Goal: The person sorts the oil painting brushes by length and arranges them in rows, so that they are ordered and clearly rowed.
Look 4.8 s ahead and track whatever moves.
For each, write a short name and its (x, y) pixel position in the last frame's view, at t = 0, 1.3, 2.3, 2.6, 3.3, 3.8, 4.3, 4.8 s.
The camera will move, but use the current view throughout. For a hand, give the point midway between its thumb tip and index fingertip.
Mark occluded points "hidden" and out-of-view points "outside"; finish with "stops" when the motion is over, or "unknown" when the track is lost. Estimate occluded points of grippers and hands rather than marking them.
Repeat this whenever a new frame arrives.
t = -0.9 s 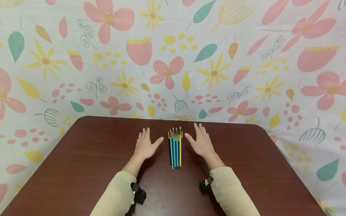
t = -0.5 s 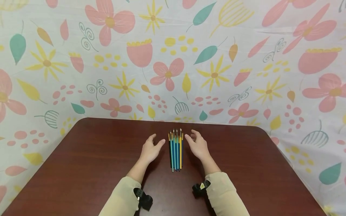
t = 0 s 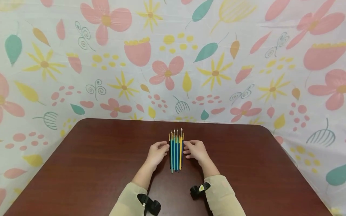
black paintbrush with gold tip: (170, 152) (170, 152) (169, 152) (169, 152) (169, 153) (163, 150) (153, 143) (142, 138)
left hand: (173, 143) (176, 143) (176, 145) (176, 144) (175, 144) (169, 142) (159, 136) (148, 131)

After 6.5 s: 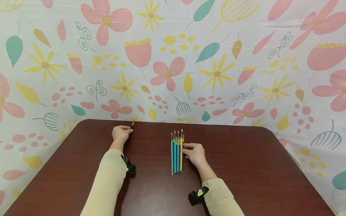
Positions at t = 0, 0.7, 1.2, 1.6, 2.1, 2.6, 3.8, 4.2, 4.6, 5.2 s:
left hand: (137, 129) (137, 130) (137, 129) (137, 130) (142, 130) (154, 134) (173, 142) (175, 143) (177, 144) (179, 144)

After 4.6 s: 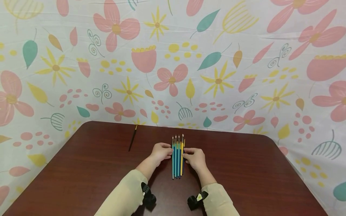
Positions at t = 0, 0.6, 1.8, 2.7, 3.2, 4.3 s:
long mint green paintbrush: (173, 158) (173, 158) (168, 158) (148, 158) (137, 162) (120, 167)
left hand: (178, 147) (180, 148) (174, 144) (153, 142) (143, 144) (127, 147)

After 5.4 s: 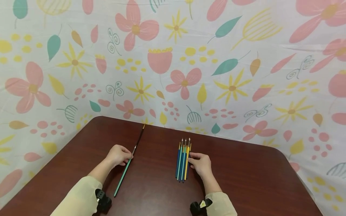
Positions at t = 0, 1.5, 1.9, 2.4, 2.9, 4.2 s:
left hand: (138, 156) (137, 147) (145, 145) (158, 146) (168, 148) (182, 149)

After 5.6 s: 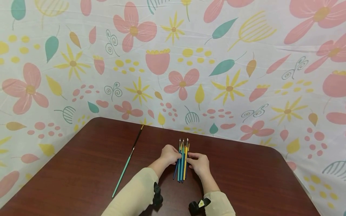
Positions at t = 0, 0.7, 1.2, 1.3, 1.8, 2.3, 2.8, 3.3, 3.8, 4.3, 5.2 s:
short dark blue paintbrush: (177, 162) (171, 160) (164, 157) (163, 156) (154, 152) (144, 147) (136, 143) (133, 139) (134, 137) (135, 137) (137, 138)
left hand: (186, 156) (178, 153) (172, 150) (171, 150) (161, 146) (151, 141) (141, 137) (139, 134) stops

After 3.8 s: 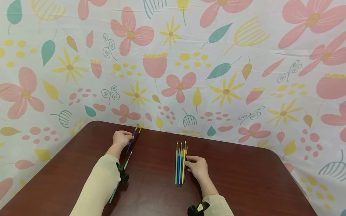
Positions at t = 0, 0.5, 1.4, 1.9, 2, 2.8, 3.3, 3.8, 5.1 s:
left hand: (138, 135) (139, 136) (139, 136) (138, 135) (138, 135) (146, 135) (155, 141) (162, 146) (182, 155)

